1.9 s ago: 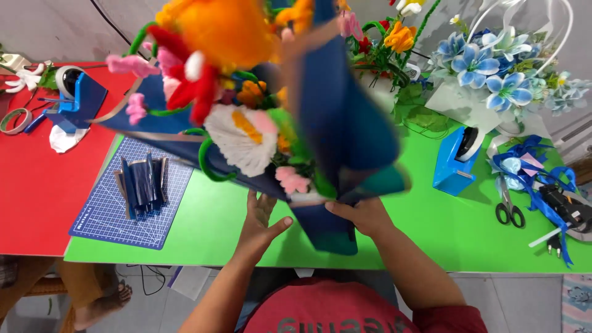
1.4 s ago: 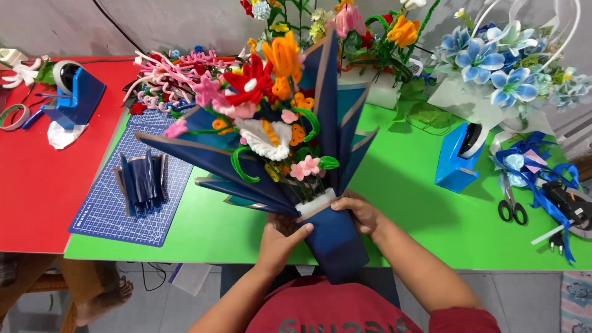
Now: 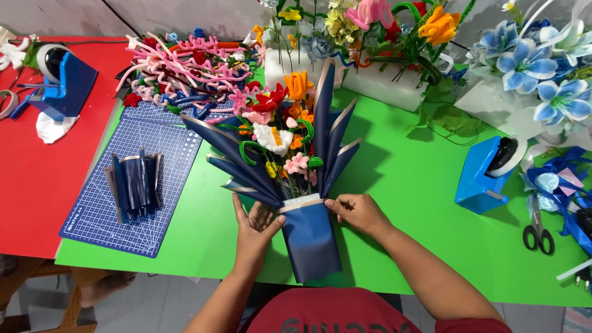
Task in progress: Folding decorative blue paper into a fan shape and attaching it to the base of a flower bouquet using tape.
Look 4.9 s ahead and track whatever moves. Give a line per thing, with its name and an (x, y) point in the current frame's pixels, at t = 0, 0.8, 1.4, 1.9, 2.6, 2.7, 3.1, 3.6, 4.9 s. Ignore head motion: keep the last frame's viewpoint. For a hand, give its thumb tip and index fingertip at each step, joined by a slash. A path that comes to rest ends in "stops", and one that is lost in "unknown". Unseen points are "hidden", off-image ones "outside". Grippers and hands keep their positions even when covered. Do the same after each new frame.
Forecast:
flower bouquet wrapped in blue paper: (291, 171) (295, 169) (296, 166) (298, 167) (298, 168) (300, 168) (308, 175) stops
left hand: (284, 221)/(232, 201) (290, 221)/(239, 197) (294, 233)/(250, 199) (292, 231)/(251, 195) (294, 233)/(251, 197) (295, 234)/(252, 196) (294, 240)/(257, 199) (279, 227)/(254, 196) (148, 207)/(147, 203)
right hand: (328, 202)/(336, 215) (329, 200)/(341, 219) (328, 203)/(338, 214) (329, 202)/(340, 221) (320, 212)/(345, 221) (320, 213)/(344, 222) (322, 226)/(347, 235) (362, 186)/(362, 218) (339, 206)/(353, 195)

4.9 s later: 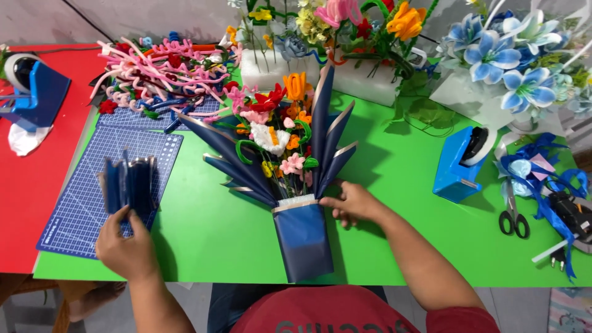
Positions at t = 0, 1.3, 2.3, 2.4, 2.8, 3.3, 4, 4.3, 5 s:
flower bouquet wrapped in blue paper: (289, 171) (233, 148) stops
pleated blue paper sheet: (120, 187) (279, 205) (368, 173) (370, 174) (375, 170) (382, 163) (378, 165) (377, 168) (362, 176)
pleated blue paper sheet: (143, 180) (143, 180) (122, 183) (118, 180) (191, 215) (333, 177) (296, 146) (320, 143) (318, 145)
left hand: (128, 213)/(127, 209) (253, 247)/(255, 243) (137, 200)/(103, 183) (135, 203)/(100, 184) (204, 248)/(173, 219) (334, 193)/(303, 168) (310, 145)/(279, 148) (320, 157)/(299, 126) (335, 181)/(343, 172)
right hand: (321, 201)/(335, 190) (315, 247)/(331, 240) (379, 184)/(357, 178) (379, 186)/(358, 178) (383, 182)/(363, 174) (386, 182)/(367, 170) (382, 183)/(362, 170) (371, 190)/(367, 175) (361, 192)/(363, 182)

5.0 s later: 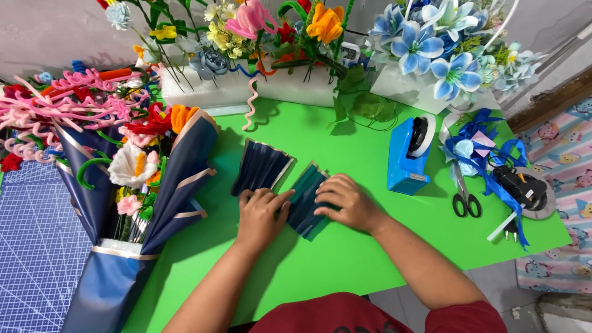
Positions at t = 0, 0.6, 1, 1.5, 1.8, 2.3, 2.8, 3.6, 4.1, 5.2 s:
left hand: (287, 203)/(293, 193) (299, 212)/(306, 210) (291, 206)/(298, 208) (292, 208)/(299, 206) (292, 207)/(298, 196) (290, 207)/(297, 210) (293, 212)/(292, 209) (293, 214)/(295, 209) (291, 212)/(291, 206) (294, 218)/(297, 211)
right hand: (313, 214)/(314, 202) (328, 195)/(325, 182) (324, 201)/(320, 191) (321, 202)/(320, 200) (325, 200)/(322, 202) (325, 203)/(323, 203) (321, 211)/(320, 204) (323, 207)/(322, 205) stops

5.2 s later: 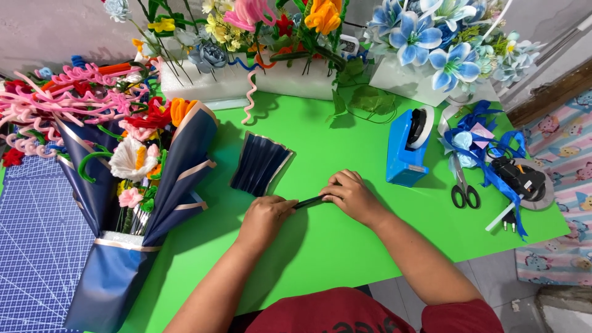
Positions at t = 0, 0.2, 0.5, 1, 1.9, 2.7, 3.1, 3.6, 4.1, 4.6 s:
pleated blue paper sheet: (309, 202) (311, 198) (309, 202) (310, 205) (308, 208) (307, 215) (308, 212) (304, 211) stops
pleated blue paper sheet: (260, 165) (260, 165) (260, 165) (263, 163) (267, 163) (308, 182) (275, 154) (297, 178) (300, 176) (305, 185)
left hand: (293, 210)/(297, 203) (293, 210)/(297, 205) (295, 211)/(299, 208) (269, 188)/(253, 167) (261, 180)/(257, 180) (276, 195)/(278, 192) (264, 181)/(261, 181) (286, 198)/(284, 192) (289, 197)/(289, 193) (298, 213)/(296, 205)
right hand: (323, 198)/(322, 193) (324, 191)/(322, 189) (317, 202)/(314, 192) (322, 199)/(322, 196) (320, 201)/(320, 200) (319, 209)/(319, 205) (320, 205)/(320, 203) (316, 207)/(314, 201) (312, 205)/(312, 200) (312, 204)/(312, 198)

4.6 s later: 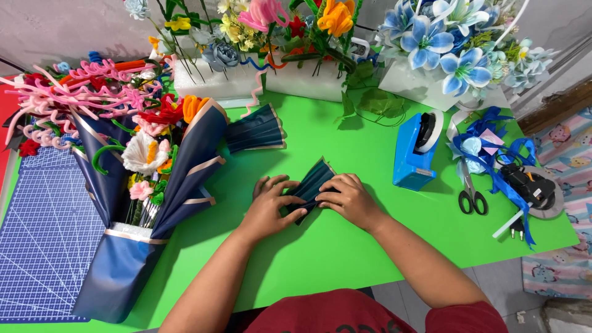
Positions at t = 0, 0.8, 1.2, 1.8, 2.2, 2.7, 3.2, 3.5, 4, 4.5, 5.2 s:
pleated blue paper sheet: (306, 211) (311, 203) (313, 202) (313, 202) (320, 198) (320, 199) (321, 200) (312, 205) (311, 211) (314, 211) (318, 213)
pleated blue paper sheet: (312, 185) (319, 190) (319, 194) (314, 200) (321, 195) (321, 198) (324, 196) (313, 204) (310, 209) (313, 209) (317, 212)
pleated blue paper sheet: (256, 130) (256, 130) (256, 130) (256, 130) (256, 130) (256, 130) (256, 130) (256, 130) (256, 130) (261, 138) (260, 173)
left hand: (304, 213)/(302, 205) (304, 206)/(304, 204) (303, 208)/(310, 201) (304, 209)/(306, 203) (302, 207)/(303, 203) (299, 210)/(300, 206) (302, 212)/(305, 208) (299, 210)/(301, 207) (275, 178)/(279, 165) (257, 164)/(262, 150) (268, 164)/(277, 164)
right hand: (318, 204)/(318, 198) (318, 205)/(317, 192) (319, 204)/(319, 194) (319, 203)/(320, 194) (331, 203)/(333, 185) (336, 201)/(334, 191) (323, 214)/(321, 173) (315, 211)/(313, 197) (320, 207)/(320, 204) (324, 208)/(325, 204) (325, 207)/(327, 205)

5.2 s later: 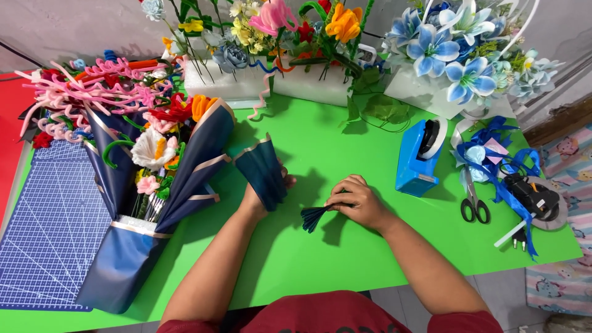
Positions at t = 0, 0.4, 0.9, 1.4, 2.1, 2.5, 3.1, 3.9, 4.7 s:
pleated blue paper sheet: (263, 172) (281, 172) (298, 189) (321, 200) (310, 182) (303, 162) (316, 176) stops
left hand: (271, 164)/(280, 164) (276, 163)/(286, 164) (295, 178)/(303, 169) (290, 191)/(316, 182) (293, 183)/(304, 180) (295, 180)/(298, 164) (310, 195)/(311, 188) (316, 205)/(312, 197) (307, 195)/(307, 191)

